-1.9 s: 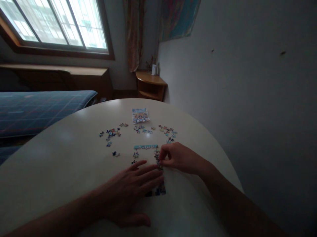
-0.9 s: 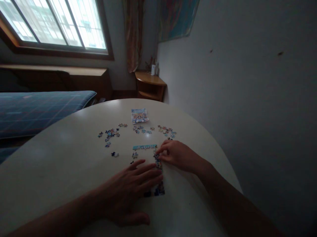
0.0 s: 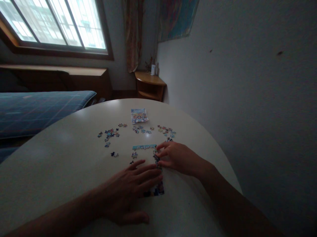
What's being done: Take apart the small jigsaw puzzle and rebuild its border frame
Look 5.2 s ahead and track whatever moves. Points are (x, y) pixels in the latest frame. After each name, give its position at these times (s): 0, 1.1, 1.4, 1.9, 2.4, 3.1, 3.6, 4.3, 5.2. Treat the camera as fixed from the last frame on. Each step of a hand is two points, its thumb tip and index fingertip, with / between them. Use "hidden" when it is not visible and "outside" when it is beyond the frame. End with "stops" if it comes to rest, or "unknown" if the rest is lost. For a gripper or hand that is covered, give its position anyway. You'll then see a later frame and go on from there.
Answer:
left hand: (150, 225)/(167, 179) (146, 198)/(159, 172) (131, 155)/(135, 145) (136, 167)/(136, 144) (134, 168)/(138, 144) (106, 136)/(108, 127) (117, 139)/(120, 134) (108, 135)/(111, 132) (111, 133)/(115, 130)
right hand: (160, 163)/(156, 160) (160, 163)/(157, 157) (159, 148)/(156, 146) (148, 160)/(143, 151) (141, 170)/(133, 156) (167, 131)/(167, 124) (164, 133)/(165, 127) stops

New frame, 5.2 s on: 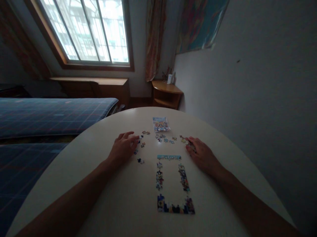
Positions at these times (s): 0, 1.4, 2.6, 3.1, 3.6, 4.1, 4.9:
small multicolored jigsaw piece: (136, 151) (136, 151) (136, 151) (136, 151) (137, 151) (151, 169) (159, 180)
left hand: (136, 140)/(139, 137) (121, 137)/(124, 133) (125, 137)/(125, 137) (136, 153)/(133, 149) (136, 151)/(137, 152) (149, 167)/(150, 169) (158, 188)/(157, 188)
right hand: (187, 146)/(186, 139) (187, 146)/(187, 139) (187, 146)/(187, 139) (187, 147)/(187, 140) (187, 146)/(186, 139) (185, 145)/(183, 136) (164, 196)/(163, 188)

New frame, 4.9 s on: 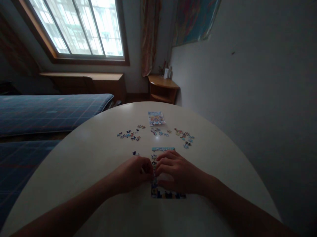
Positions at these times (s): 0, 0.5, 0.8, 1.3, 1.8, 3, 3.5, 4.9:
left hand: (152, 177)/(151, 177) (155, 176)/(152, 176) (154, 177)/(152, 177) (155, 180)/(152, 180) (151, 180)/(151, 177) (151, 175)/(152, 173) (150, 168)/(149, 162) (149, 149)/(153, 144)
right hand: (158, 184)/(157, 177) (157, 184)/(156, 178) (157, 185)/(156, 177) (158, 193)/(156, 178) (156, 189)/(156, 178) (156, 183)/(156, 174) (157, 185)/(151, 161) (157, 153)/(154, 150)

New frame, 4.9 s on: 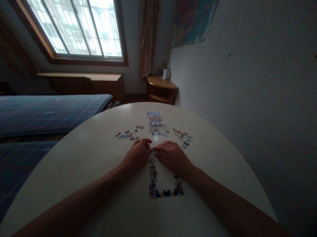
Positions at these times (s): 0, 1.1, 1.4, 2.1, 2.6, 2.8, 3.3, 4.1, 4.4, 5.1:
left hand: (147, 149)/(151, 144) (150, 152)/(153, 152) (148, 152)/(152, 154) (147, 152)/(151, 154) (147, 153)/(151, 155) (147, 153)/(150, 155) (147, 154)/(151, 154) (147, 157)/(152, 156) (150, 171)/(154, 149) (152, 169)/(154, 150)
right hand: (156, 154)/(152, 150) (154, 154)/(154, 153) (156, 160)/(154, 161) (154, 160)/(157, 163) (155, 157)/(157, 160) (155, 157)/(157, 160) (155, 157)/(157, 158) (158, 160)/(152, 156) (159, 162)/(151, 157) (166, 152)/(162, 147)

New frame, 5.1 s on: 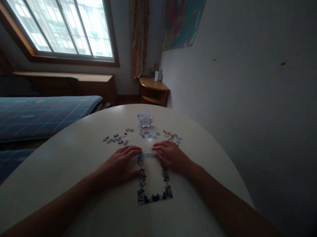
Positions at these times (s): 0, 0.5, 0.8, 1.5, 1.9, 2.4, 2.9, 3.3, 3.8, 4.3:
left hand: (141, 173)/(144, 153) (141, 171)/(145, 153) (140, 169)/(145, 153) (139, 168)/(145, 152) (139, 168)/(144, 152) (139, 168)/(144, 152) (139, 167)/(144, 152) stops
right hand: (156, 155)/(151, 150) (168, 142)/(168, 134) (155, 140)/(154, 138) (153, 132)/(152, 131) (146, 134)/(146, 132) (146, 136)/(146, 132) stops

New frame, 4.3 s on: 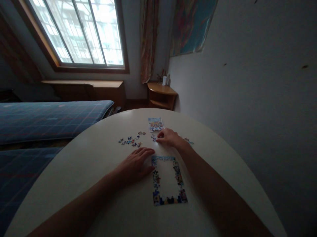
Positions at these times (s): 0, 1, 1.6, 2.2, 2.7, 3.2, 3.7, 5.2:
pale blue patterned jigsaw piece: (155, 140) (155, 141) (158, 160) (157, 163) (156, 167) (156, 168) (157, 169) (158, 171)
left hand: (153, 167)/(156, 154) (150, 164)/(156, 156) (158, 163)/(158, 160) (153, 169)/(156, 169) (152, 170)/(154, 171) (152, 172)/(153, 172) (153, 172)/(155, 171) (150, 174)/(153, 174)
right hand: (157, 140)/(158, 138) (156, 141)/(154, 141) (158, 158)/(158, 158) (160, 168)/(155, 165) (157, 178)/(156, 166) (157, 178)/(155, 167) (157, 179)/(160, 172) (157, 185)/(158, 174)

